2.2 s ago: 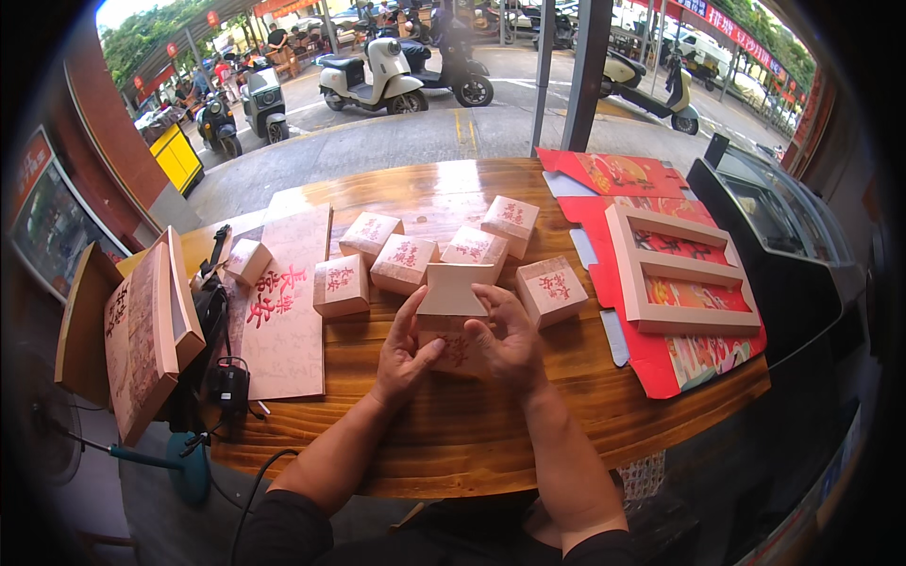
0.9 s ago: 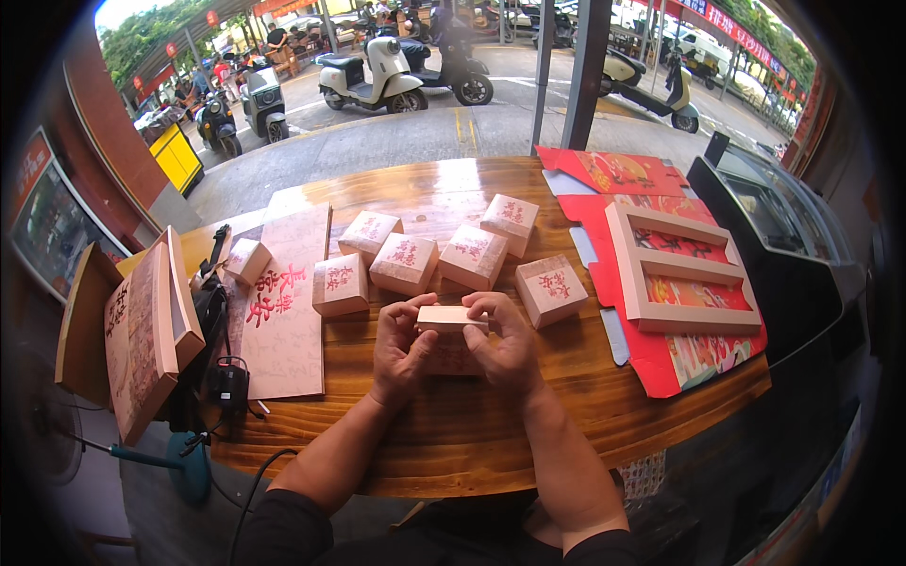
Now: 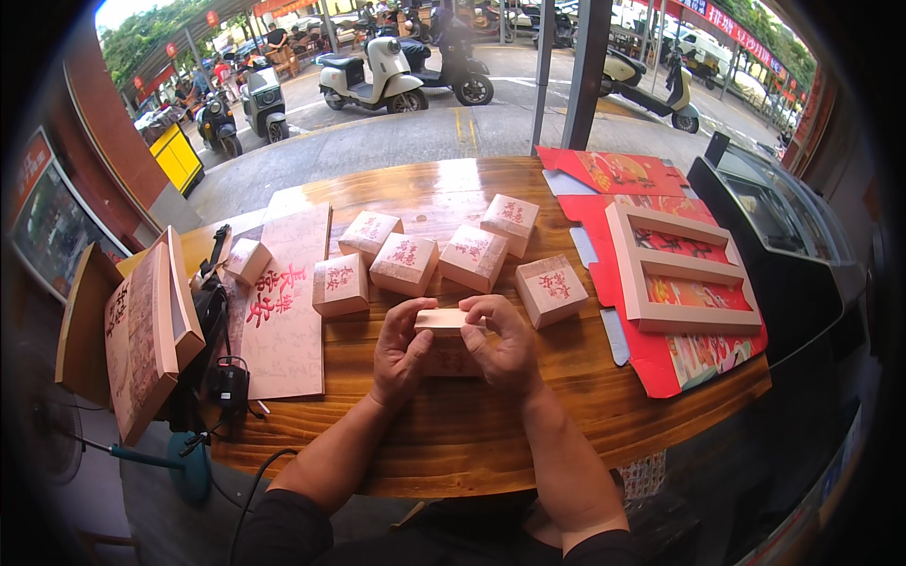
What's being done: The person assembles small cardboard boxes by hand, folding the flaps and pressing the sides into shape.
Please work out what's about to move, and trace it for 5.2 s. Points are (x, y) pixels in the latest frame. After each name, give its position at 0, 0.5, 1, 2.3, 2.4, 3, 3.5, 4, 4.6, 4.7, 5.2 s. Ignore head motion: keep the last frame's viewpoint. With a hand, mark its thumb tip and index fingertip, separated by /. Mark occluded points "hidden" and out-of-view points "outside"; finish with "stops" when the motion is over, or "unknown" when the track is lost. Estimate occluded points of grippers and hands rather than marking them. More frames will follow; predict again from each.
small pink cardboard box with red characters: (449, 341) (448, 341) (450, 338) (443, 292) (444, 291) (445, 294) (445, 307) (441, 327) (460, 330) (463, 331) (447, 316)
left hand: (429, 333)/(424, 302) (427, 338)/(438, 318) (432, 333)/(439, 319) (413, 318)/(407, 283) (416, 318)/(407, 284) (421, 329)/(409, 287) (446, 346)/(419, 293) (426, 338)/(418, 298) (444, 361)/(432, 307) (447, 364)/(435, 309) (437, 343)/(419, 297)
right hand: (466, 327)/(470, 318) (465, 330)/(468, 320) (460, 334)/(471, 322) (458, 324)/(479, 273) (457, 324)/(478, 273) (464, 315)/(478, 274) (470, 308)/(475, 292) (451, 336)/(464, 295) (481, 302)/(477, 308) (483, 297)/(479, 301) (457, 320)/(470, 289)

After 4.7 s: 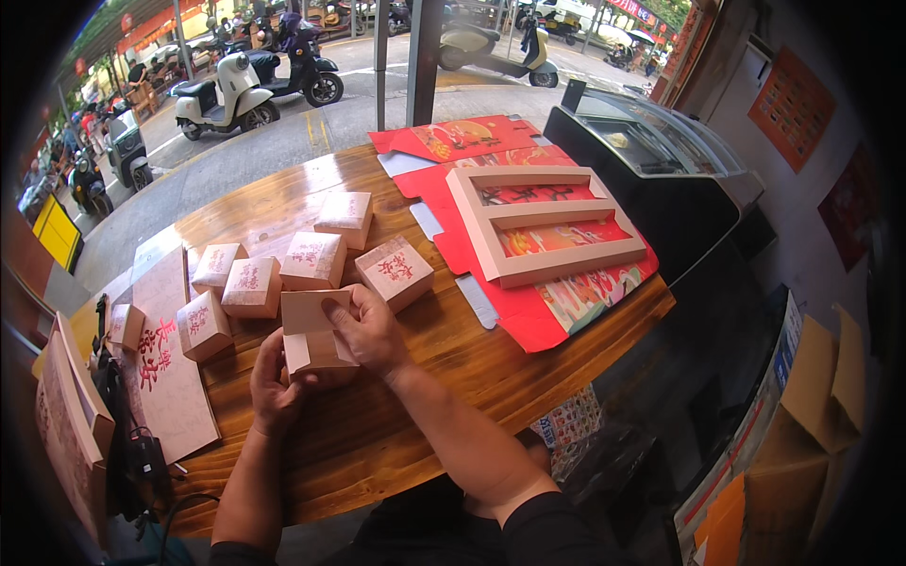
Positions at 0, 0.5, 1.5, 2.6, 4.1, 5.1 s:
small pink cardboard box with red characters: (317, 340) (298, 330) (271, 333) (266, 328) (291, 312) (286, 308)
left hand: (310, 378)/(288, 326) (295, 360)/(269, 318) (227, 354)/(248, 321) (217, 362)/(244, 324) (282, 360)/(256, 306) (272, 356)/(274, 321)
right hand: (325, 301)/(326, 305) (306, 331)/(314, 296) (307, 334)/(303, 306) (302, 356)/(304, 299) (307, 342)/(308, 343) (330, 302)/(319, 294)

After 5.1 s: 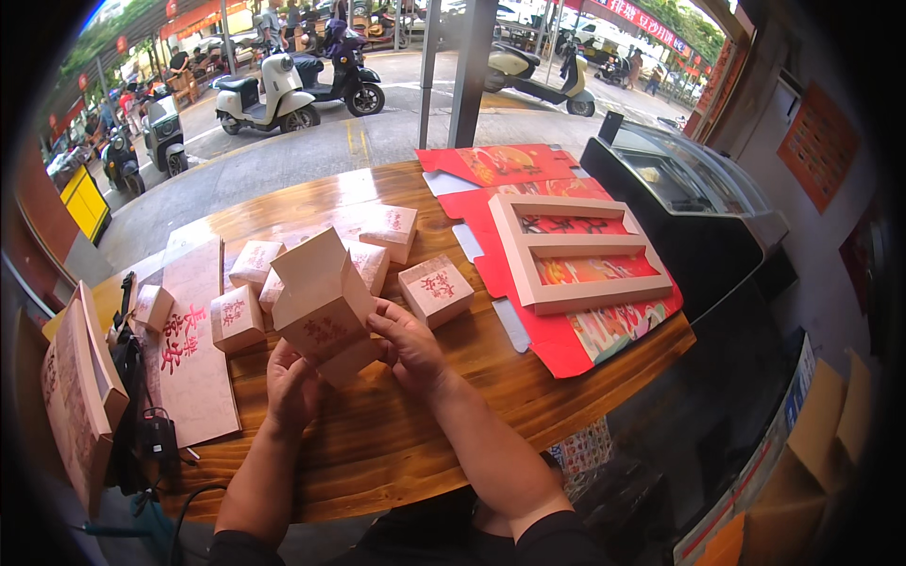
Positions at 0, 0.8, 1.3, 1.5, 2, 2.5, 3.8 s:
small pink cardboard box with red characters: (327, 311) (317, 316) (329, 317) (327, 318) (331, 321) (321, 328) (337, 363)
left hand: (308, 356)/(313, 323) (284, 348)/(305, 324) (303, 351)/(308, 319) (301, 353)/(304, 317) (304, 341)/(284, 307) (308, 349)/(273, 305) (309, 355)/(304, 326)
right hand: (373, 311)/(360, 302) (354, 328)/(357, 308) (348, 343)/(367, 289) (349, 344)/(362, 291) (356, 339)/(342, 324) (348, 358)/(338, 311) (347, 347)/(355, 320)

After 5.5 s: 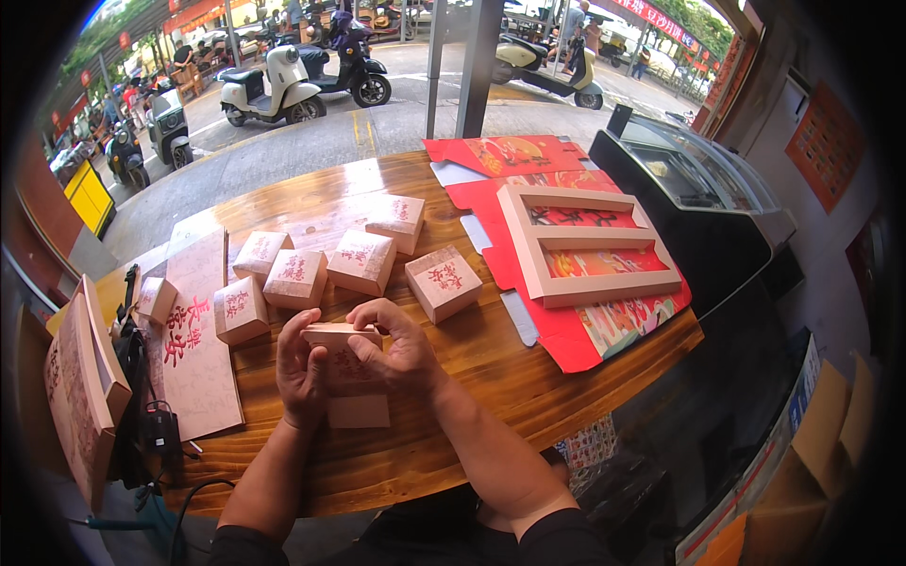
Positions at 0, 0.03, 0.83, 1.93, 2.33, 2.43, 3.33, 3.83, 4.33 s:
small pink cardboard box with red characters: (348, 365) (348, 365) (341, 367) (350, 369) (352, 373) (353, 372) (370, 364) (341, 314) (344, 327)
left hand: (319, 353)/(308, 314) (318, 352)/(308, 314) (302, 338)/(308, 311) (321, 345)/(321, 322) (322, 343)/(327, 338) (320, 343)/(328, 339) (368, 382)/(332, 318) (337, 350)/(323, 314) (335, 353)/(325, 314)
right hand: (356, 340)/(359, 326) (354, 341)/(359, 326) (345, 350)/(337, 324) (351, 338)/(351, 326) (351, 338)/(353, 333) (351, 337)/(352, 333) (374, 307)/(361, 313) (364, 320)/(357, 287) (356, 332)/(360, 291)

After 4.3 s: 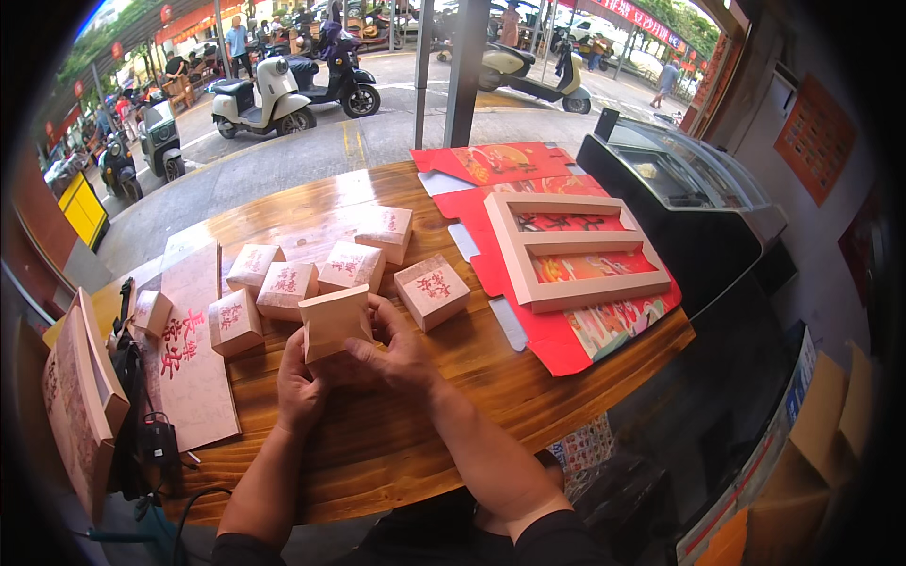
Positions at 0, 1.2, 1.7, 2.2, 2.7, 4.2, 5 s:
small pink cardboard box with red characters: (337, 337) (329, 345) (329, 348) stops
left hand: (329, 362)/(318, 324) (315, 360)/(305, 335) (309, 354)/(314, 347) (312, 352)/(311, 342) (318, 356)/(287, 320) (321, 357)/(299, 344) (321, 357)/(296, 342)
right hand: (349, 341)/(352, 301) (347, 351)/(343, 311) (346, 356)/(345, 336) (348, 351)/(348, 337) (349, 352)/(356, 318) (344, 351)/(348, 328) (352, 353)/(349, 332)

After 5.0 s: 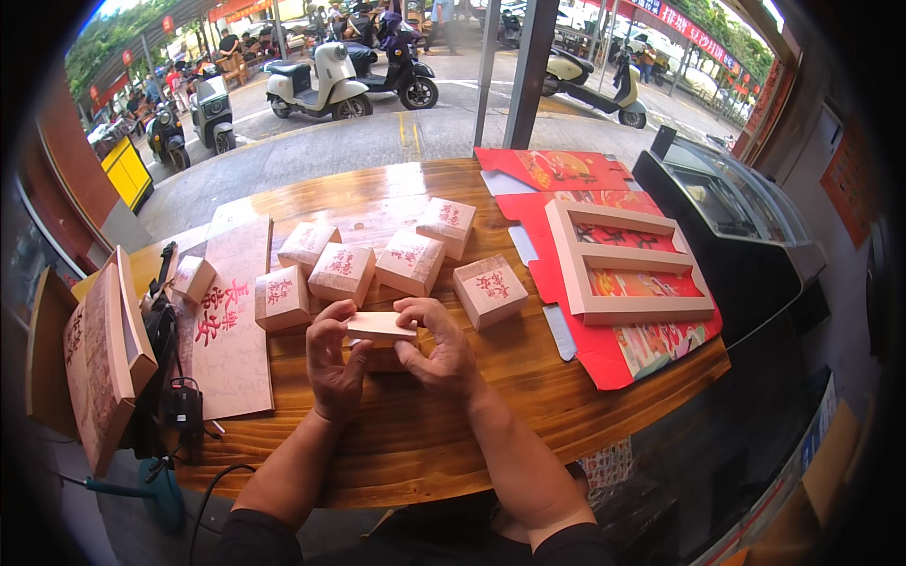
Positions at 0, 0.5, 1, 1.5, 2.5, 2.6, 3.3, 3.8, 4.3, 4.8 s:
small pink cardboard box with red characters: (381, 341) (382, 339) (383, 339) (384, 339) (379, 336) (386, 335) (403, 337) (403, 340) (406, 350) (407, 338)
left hand: (369, 343)/(346, 325) (371, 343)/(356, 331) (371, 344)/(359, 335) (365, 340)/(360, 339) (355, 331)/(348, 300) (351, 329)/(348, 298) (397, 360)/(362, 299) (399, 368)/(374, 307) (396, 366)/(378, 307) (399, 356)/(374, 310)
right hand: (401, 343)/(402, 321) (402, 344)/(403, 319) (402, 344)/(404, 319) (396, 340)/(404, 323) (390, 347)/(401, 315) (393, 340)/(405, 309) (428, 307)/(414, 304) (424, 307)/(409, 307) (421, 315)/(410, 318) (437, 297)/(414, 314)

